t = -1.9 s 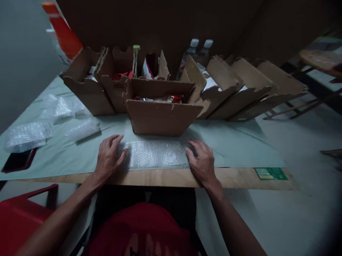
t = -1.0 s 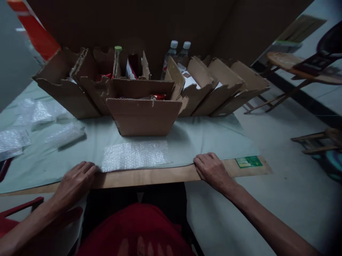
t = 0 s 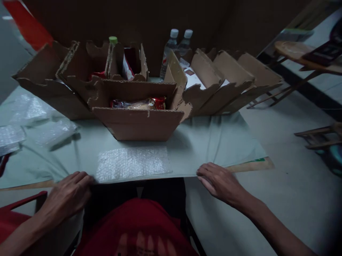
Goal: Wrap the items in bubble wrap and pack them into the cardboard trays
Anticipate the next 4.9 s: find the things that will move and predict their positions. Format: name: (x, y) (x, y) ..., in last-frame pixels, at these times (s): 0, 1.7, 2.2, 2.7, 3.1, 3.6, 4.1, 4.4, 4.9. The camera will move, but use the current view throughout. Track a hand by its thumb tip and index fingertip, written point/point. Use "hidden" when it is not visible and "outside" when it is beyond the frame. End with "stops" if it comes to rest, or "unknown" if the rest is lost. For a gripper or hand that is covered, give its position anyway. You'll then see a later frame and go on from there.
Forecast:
light green tablecloth: (171, 146) hidden (133, 138) (130, 142) (141, 146) stops
bubble wrap sheet: (134, 164) (134, 164) (134, 164) (134, 164) (136, 158) (139, 158) (128, 161) (110, 161) (106, 158)
right hand: (201, 174)/(200, 178) (144, 158)/(139, 152) (143, 158)/(138, 152) (143, 158)/(139, 153) (136, 162)/(129, 155) (170, 156)/(166, 152) (153, 163)/(150, 155) (121, 185)/(117, 163) (108, 176)/(105, 173)

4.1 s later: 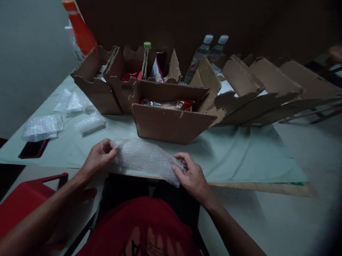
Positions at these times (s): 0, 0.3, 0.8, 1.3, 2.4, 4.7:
bubble wrap sheet: (147, 159) (129, 157) (123, 152) (123, 145) (124, 151) hidden
left hand: (118, 149)/(113, 149) (117, 129)/(119, 122) (115, 188)/(119, 166) (117, 158)/(116, 143) (116, 161)/(120, 152) (141, 123)/(126, 94)
right hand: (174, 166)/(172, 157) (142, 181)/(140, 159) (134, 170)/(129, 166) (138, 164)/(127, 157) (130, 159)/(126, 155) (242, 103)/(236, 98)

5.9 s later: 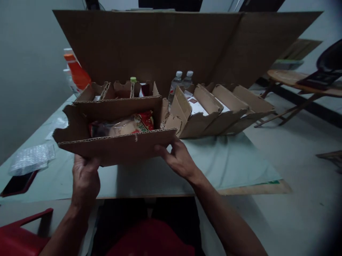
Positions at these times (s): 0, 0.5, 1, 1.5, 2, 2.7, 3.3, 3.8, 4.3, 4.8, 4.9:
cardboard tray with biscuit packet: (121, 136) (186, 148) (185, 143) (185, 133) (177, 117) (173, 112) (173, 109) stops
left hand: (105, 149)/(99, 135) (157, 148)/(155, 135) (180, 167)/(164, 144) (178, 163)/(168, 140) (167, 138)/(163, 128) (159, 135)/(159, 133) (151, 168)/(156, 163) (150, 169)/(155, 164) (166, 141)/(168, 140) stops
right hand: (158, 146)/(160, 141) (204, 173)/(205, 165) unknown

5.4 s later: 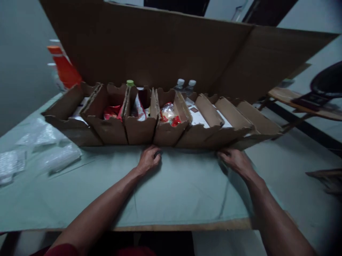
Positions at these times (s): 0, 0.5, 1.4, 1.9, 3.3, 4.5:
cardboard tray with red and white pouch: (141, 118) (140, 114) (163, 196) (168, 180) (185, 149) (185, 149)
bubble wrap sheet: (60, 159) (60, 159) (60, 159) (60, 159) (59, 158) (123, 203)
left hand: (157, 155)/(162, 152) (159, 186)/(164, 177) (106, 193)/(102, 167) (138, 199)/(135, 178) (149, 227)/(145, 230) (114, 199)/(117, 185)
right hand: (219, 152)/(217, 156) (139, 125)/(136, 114) (234, 231)/(215, 218) unknown

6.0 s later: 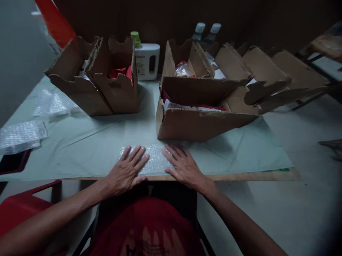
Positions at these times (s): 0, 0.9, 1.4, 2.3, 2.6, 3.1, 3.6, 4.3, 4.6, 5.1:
bubble wrap sheet: (152, 159) (156, 151) (139, 148) (137, 147) (138, 145) (138, 147) (141, 145) (156, 164) (273, 88) (189, 99)
left hand: (146, 177)/(151, 157) (123, 146)/(125, 146) (118, 147)/(130, 135) (131, 168)/(136, 159) (129, 155)/(134, 149) (128, 155)/(134, 146) (126, 157)/(126, 147) (145, 162)/(147, 156) (176, 121)/(182, 102) (190, 116)/(188, 110)
right hand: (166, 167)/(162, 151) (178, 157)/(179, 143) (139, 172)/(136, 174) (143, 165)/(139, 163) (146, 161)/(141, 154) (147, 158)/(143, 151) (148, 151)/(144, 147) (168, 165)/(166, 163) (280, 109)/(276, 99) (204, 96)/(199, 99)

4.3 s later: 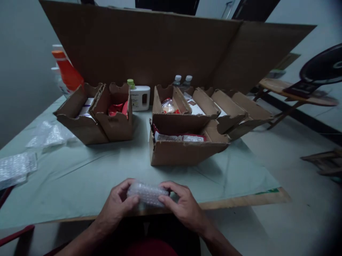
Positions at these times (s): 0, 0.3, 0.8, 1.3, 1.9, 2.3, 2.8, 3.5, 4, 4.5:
cardboard tray with red and white pouch: (185, 144) (185, 144) (185, 141) (185, 141) (185, 142) (184, 143) (171, 143) (162, 113) (159, 152) (143, 160)
bubble wrap sheet: (148, 194) (223, 132) (174, 129) (176, 131) (178, 132) (177, 132) (165, 130) (156, 99) (151, 136) (139, 147)
left hand: (137, 192)/(139, 185) (163, 152)/(166, 136) (175, 145)/(174, 140) (175, 145)/(174, 142) (175, 144)/(175, 136) (156, 157)/(139, 128) (149, 152)/(145, 144) (126, 138)/(122, 106) (131, 159)/(131, 149) (115, 176)/(110, 166)
right hand: (160, 193)/(158, 192) (234, 143)/(231, 135) (186, 127)/(183, 128) unknown

